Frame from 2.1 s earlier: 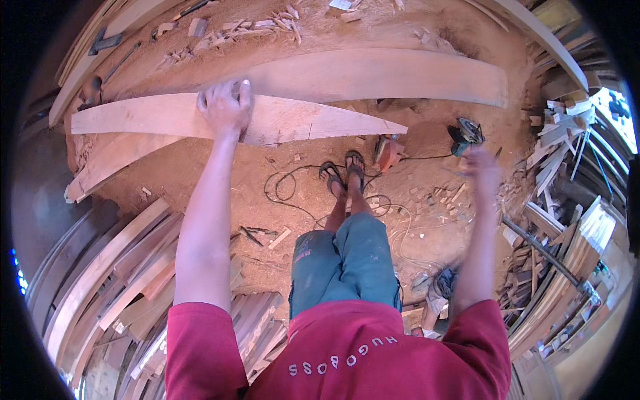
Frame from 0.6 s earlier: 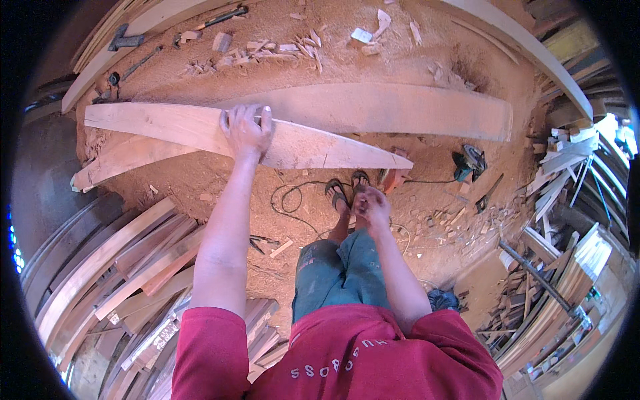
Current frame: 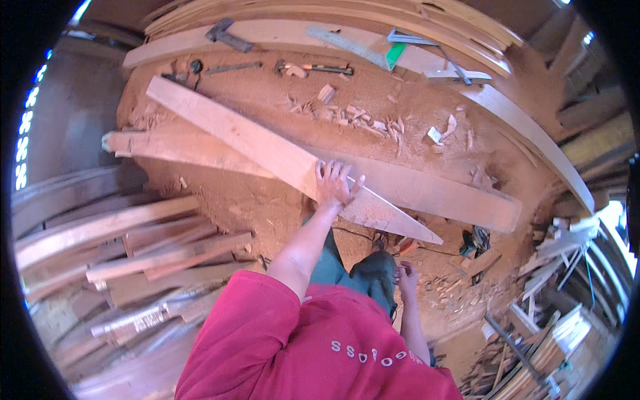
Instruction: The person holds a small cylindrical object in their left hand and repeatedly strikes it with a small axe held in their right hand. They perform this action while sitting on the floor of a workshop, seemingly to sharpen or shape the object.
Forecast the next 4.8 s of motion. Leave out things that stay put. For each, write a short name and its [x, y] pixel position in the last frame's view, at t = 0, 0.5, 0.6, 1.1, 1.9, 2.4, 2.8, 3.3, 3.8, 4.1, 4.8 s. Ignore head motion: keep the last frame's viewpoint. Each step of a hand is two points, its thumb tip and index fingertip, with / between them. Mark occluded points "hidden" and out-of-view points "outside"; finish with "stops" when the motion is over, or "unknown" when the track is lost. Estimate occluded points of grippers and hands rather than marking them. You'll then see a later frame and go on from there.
tapered curved wooden plank: [285, 160] [287, 159] [282, 163] [337, 218] [344, 168] [334, 173] [321, 186] [305, 147] [284, 165] [283, 159] [276, 168]
left hand: [361, 177]/[348, 166] [238, 167]/[251, 125] [235, 156]/[259, 120] [245, 167]/[281, 139] [280, 130]/[303, 107] [282, 141]/[289, 107] [273, 157]/[291, 132] [277, 143]/[294, 104] [267, 161]/[279, 136] [264, 157]/[280, 130] [253, 173]/[272, 138]
right hand: [400, 265]/[401, 261] [355, 280]/[361, 280] [344, 278]/[351, 278] [326, 286]/[333, 284] [310, 278]/[317, 277] [308, 285]/[313, 285] [301, 278]/[306, 277] [319, 278]/[324, 279] [314, 271]/[320, 271] [321, 273]/[327, 272] [328, 271]/[335, 271]

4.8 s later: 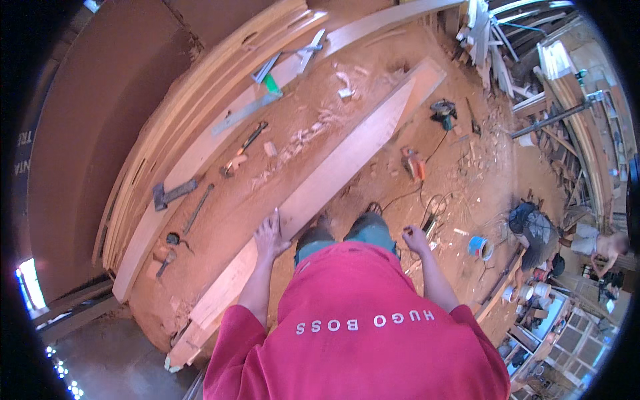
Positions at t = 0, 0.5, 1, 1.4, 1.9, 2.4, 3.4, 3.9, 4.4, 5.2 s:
tapered curved wooden plank: [303, 203] [287, 210] [277, 236] [364, 145] stops
wooden-handled chisel: [165, 264] [165, 264] [165, 264] [165, 264] [165, 264] [164, 255] [225, 207] [391, 269] [415, 217] [310, 144]
small axe with a dark blocky head: [169, 195] [169, 195] [169, 195] [169, 195] [169, 195] [169, 195] [303, 212] [361, 218] [375, 279] [319, 218]
left hand: [289, 244]/[274, 209] [271, 256]/[257, 223] [272, 269]/[255, 236] [247, 252]/[226, 239] [171, 263]/[164, 253] [173, 255]/[164, 247] [227, 216]/[229, 206] [382, 274]/[394, 278] [396, 216]/[401, 204] [310, 156]/[314, 142]
right hand: [402, 234]/[405, 230] [406, 245]/[409, 240] [409, 233]/[409, 228] [408, 250]/[411, 252] [345, 280]/[351, 272] [325, 287]/[333, 278] [345, 251]/[340, 250] [386, 236]/[376, 233] [393, 288]/[393, 288] [310, 230]/[321, 230]

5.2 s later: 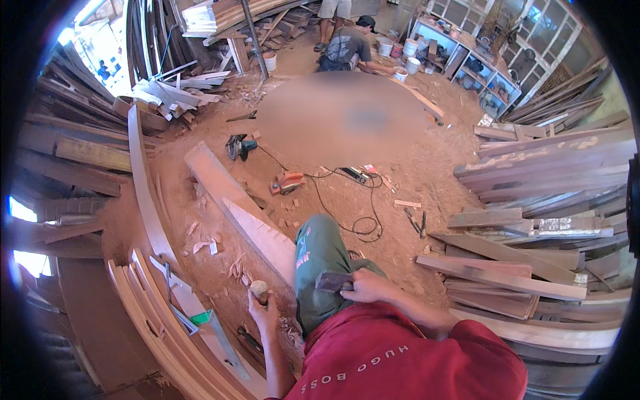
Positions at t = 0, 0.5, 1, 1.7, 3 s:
wooden-handled chisel: [260, 292] [264, 275] [275, 255] [222, 274] [286, 282]
small axe with a dark blocky head: [336, 283] [324, 301] [321, 299] [343, 283] [312, 280]
left hand: [272, 292]/[258, 287] [270, 277]/[254, 267] [283, 255]/[269, 249] [235, 260]/[232, 266] [294, 290]/[278, 274]
right hand: [345, 296]/[346, 285] [336, 312]/[332, 298] [337, 311]/[333, 297] [342, 301]/[342, 295] [338, 302]/[337, 295]

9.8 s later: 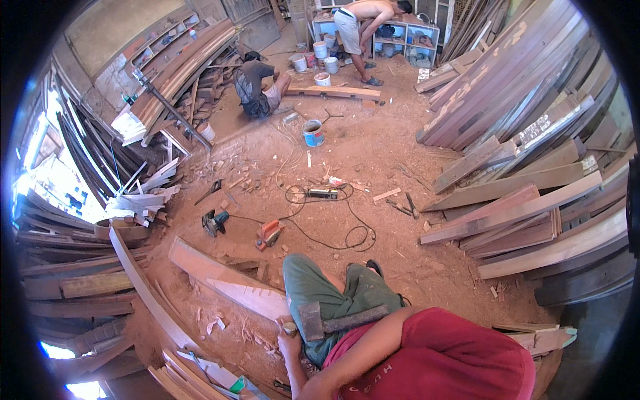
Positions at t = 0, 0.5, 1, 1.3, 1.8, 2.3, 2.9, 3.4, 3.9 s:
wooden-handled chisel: [289, 329] [289, 329] [280, 331] [277, 338] [221, 325] [244, 288] [243, 291] [249, 293] [262, 295]
small axe with a dark blocky head: [324, 322] [317, 322] [313, 323] [314, 323] [334, 311] [337, 307] [333, 308] [334, 307] [326, 265]
left hand: [298, 330]/[284, 324] [299, 330]/[280, 322] [294, 330]/[285, 329] [290, 334]/[282, 335] [230, 312]/[226, 310] [256, 279]/[252, 284] [253, 280]/[250, 286] [259, 283]/[255, 287] [270, 286]/[262, 289]

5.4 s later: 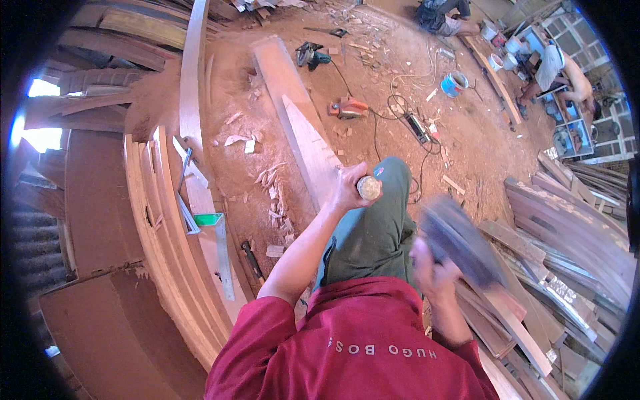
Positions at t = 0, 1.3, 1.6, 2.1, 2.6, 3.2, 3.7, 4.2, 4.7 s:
wooden-handled chisel: [366, 187] [312, 104] [329, 134] [340, 149] [343, 151] [343, 159] [342, 155] [320, 118] [321, 147]
small axe with a dark blocky head: [458, 245] [432, 237] [420, 234] [436, 215] [439, 216] [504, 243] [423, 178] [444, 170] [431, 216]
left hand: [381, 184]/[368, 182] [337, 110]/[329, 99] [343, 134]/[339, 138] [358, 150]/[351, 154] [361, 153]/[354, 154] [359, 160]/[358, 162] [361, 164]/[354, 155] [338, 120]/[333, 123] [334, 141]/[331, 144]
right hand: [411, 244]/[418, 224] [413, 250]/[416, 249] [403, 252]/[410, 246] [412, 236]/[417, 224] [412, 237]/[418, 227] [421, 223]/[426, 205] [400, 200]/[411, 172] [418, 200]/[427, 177] [411, 235]/[412, 234]

